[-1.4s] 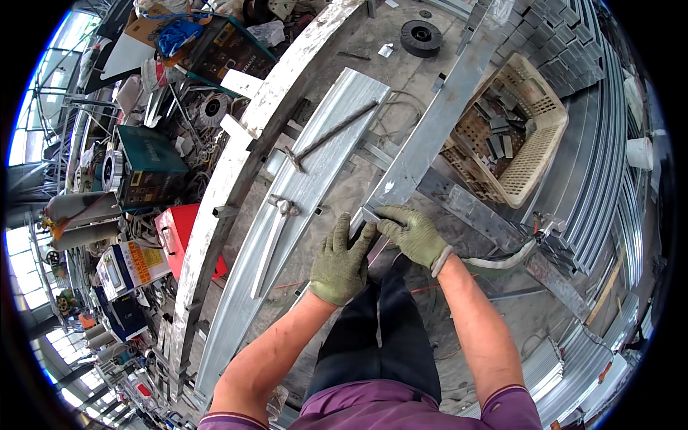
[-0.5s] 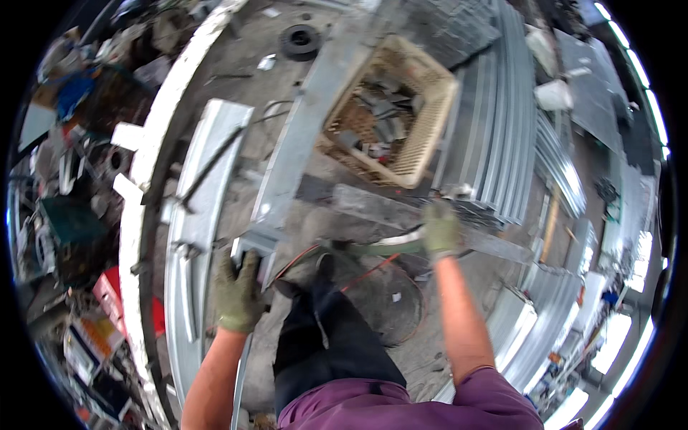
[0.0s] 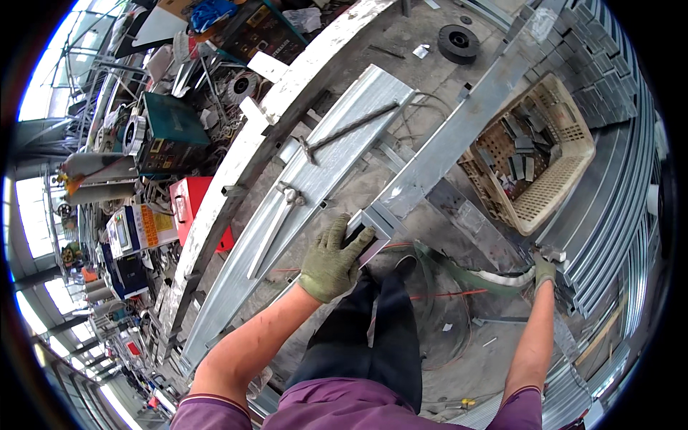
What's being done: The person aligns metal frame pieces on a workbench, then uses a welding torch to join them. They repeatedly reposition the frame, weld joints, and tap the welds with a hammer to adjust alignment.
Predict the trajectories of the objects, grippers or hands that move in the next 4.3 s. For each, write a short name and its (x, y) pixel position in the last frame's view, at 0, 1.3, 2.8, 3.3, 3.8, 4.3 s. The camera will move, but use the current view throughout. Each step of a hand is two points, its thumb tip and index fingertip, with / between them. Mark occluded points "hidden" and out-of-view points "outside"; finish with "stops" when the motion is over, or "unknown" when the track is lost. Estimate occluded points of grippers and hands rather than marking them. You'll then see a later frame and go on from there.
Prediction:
handheld welding torch: (553, 256) (592, 356) (412, 289) stops
left hand: (357, 258)/(373, 228) (370, 251)/(385, 220) (380, 254)/(389, 219) stops
right hand: (535, 252)/(539, 263) (543, 347)/(572, 330) (385, 316)/(397, 302) (383, 314)/(392, 305) (381, 313)/(391, 312) (382, 314)/(391, 317)

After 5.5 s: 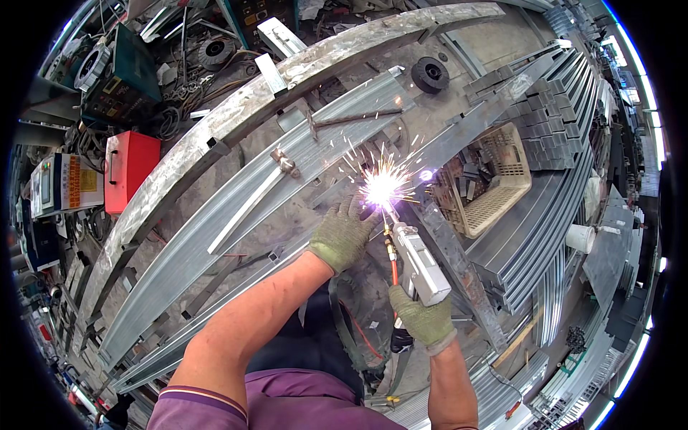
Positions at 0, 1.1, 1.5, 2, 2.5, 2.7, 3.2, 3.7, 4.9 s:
handheld welding torch: (418, 262) (432, 274) (516, 291) (499, 239) (487, 231) (484, 226) (476, 214) (483, 230) (486, 217)
long galvanized metal frame: (365, 207) (372, 207) (372, 208) (352, 220) (337, 222) (335, 224) (337, 225) (332, 227) (348, 215)
left hand: (365, 231)/(376, 209) (363, 236)/(360, 222) (363, 231)/(359, 220) (348, 263)/(344, 240) (343, 253)/(332, 244) (344, 252)/(333, 242) (348, 250)/(338, 239) (336, 256)/(327, 246) (361, 235)/(336, 205)
right hand: (393, 290)/(399, 287) (402, 301)/(411, 287) (470, 311)/(484, 294) (476, 258)/(481, 246) (472, 250)/(475, 238) (471, 247)/(473, 235) (464, 241)/(464, 226) (469, 255)/(472, 240) (470, 236)/(472, 225)

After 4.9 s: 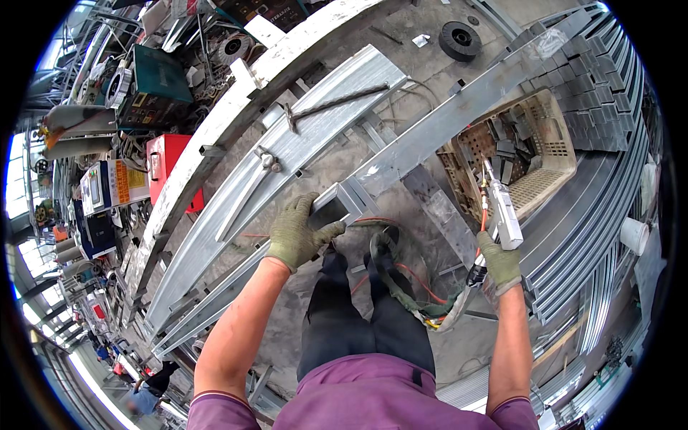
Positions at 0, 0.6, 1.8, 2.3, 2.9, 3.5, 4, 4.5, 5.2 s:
handheld welding torch: (503, 212) (486, 213) (518, 224) (537, 213) (462, 245) (437, 248) stops
long galvanized metal frame: (325, 207) (328, 206) (310, 224) (311, 225) (321, 226) (320, 229) (319, 229) (319, 230) (313, 233)
left hand: (337, 229)/(314, 198) (355, 248)/(356, 211) (291, 268)/(282, 259) (302, 262)/(290, 255) (312, 263)/(295, 254) stops
right hand: (479, 234)/(486, 220) (468, 237)/(472, 222) (495, 246)/(500, 233) (503, 238)/(510, 219) (478, 285)/(473, 261) (450, 280)/(444, 257) (449, 281)/(446, 254) (449, 282)/(448, 253) (450, 282)/(452, 251)

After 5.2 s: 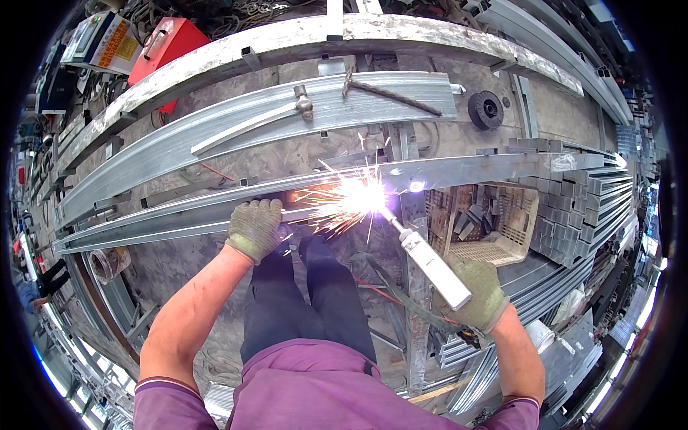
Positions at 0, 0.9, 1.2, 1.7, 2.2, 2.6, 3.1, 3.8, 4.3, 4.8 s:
handheld welding torch: (431, 264) (432, 269) (430, 270) (436, 273) (423, 271) (422, 272) (411, 259) (240, 220) (149, 218) (104, 217)
long galvanized metal frame: (301, 197) (303, 197) (304, 196) (304, 197) (305, 196) (307, 196) (234, 205) (156, 211) (117, 209) (117, 209)
left hand: (283, 227)/(274, 209) (282, 226)/(273, 208) (283, 227)/(273, 209) (280, 228)/(274, 210) (284, 226)/(274, 211) (286, 225)/(275, 212) (298, 214)/(295, 209) (177, 235)/(166, 222) (241, 338)/(242, 336) (209, 333)/(217, 334)
right hand: (432, 296)/(444, 272) (433, 297)/(444, 275) (433, 300)/(445, 280) (434, 304)/(443, 281) (425, 299)/(431, 278) (425, 300)/(430, 278) (403, 296)/(407, 282) (227, 246)/(225, 230) (154, 246)/(150, 236) (118, 239)/(116, 231)

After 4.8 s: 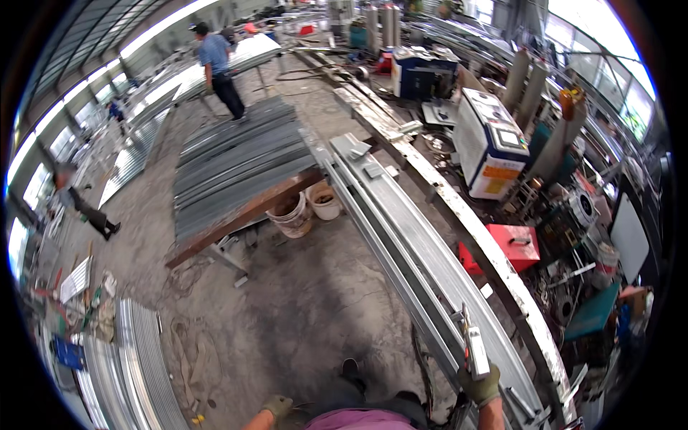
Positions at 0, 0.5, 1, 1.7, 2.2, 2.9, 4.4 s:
handheld welding torch: (475, 348) (444, 260) (380, 259) (381, 240) (390, 268) (363, 222) (433, 218)
metal-handled hammer: (522, 404) (522, 404) (522, 404) (516, 414) (505, 368) (467, 267) (398, 220)
left hand: (292, 400)/(287, 401) (275, 336)/(270, 335) (374, 293)/(384, 297) (391, 288)/(390, 285) (401, 309)/(390, 303) (360, 241)/(356, 243) (376, 196)/(375, 191)
right hand: (463, 372)/(468, 366) (434, 277)/(442, 271) (392, 267)/(403, 260) (504, 402)/(497, 408) (504, 398)/(498, 401) (446, 289)/(448, 293) (400, 212)/(402, 217)

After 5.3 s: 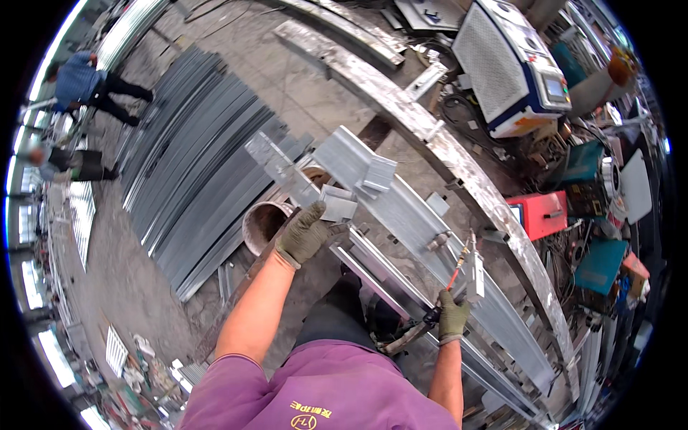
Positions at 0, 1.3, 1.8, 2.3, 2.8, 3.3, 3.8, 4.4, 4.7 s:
handheld welding torch: (474, 275) (501, 255) (488, 257) stops
metal-handled hammer: (448, 254) (448, 254) (448, 254) (444, 251) (458, 247) (474, 242) (497, 234) (391, 237) (385, 238)
small galvanized metal plate: (338, 204) (340, 234) (338, 234) (335, 234) (347, 227) (353, 220) (345, 229) (354, 228) (352, 231)
left hand: (329, 208)/(345, 200) (346, 248)/(332, 236) (343, 246)/(330, 237) (341, 246)/(329, 237) (352, 238)/(332, 225) (356, 233)/(334, 217) (351, 238)/(334, 225) (356, 241)/(339, 229) (359, 242)/(339, 230)
right hand: (444, 291)/(445, 293) (477, 274)/(474, 277) (475, 270)/(467, 277) (465, 294)/(475, 282) (480, 308)/(484, 304) (487, 302)/(490, 301) (487, 280)/(486, 277) (401, 272)/(412, 263) (398, 269)/(411, 262)

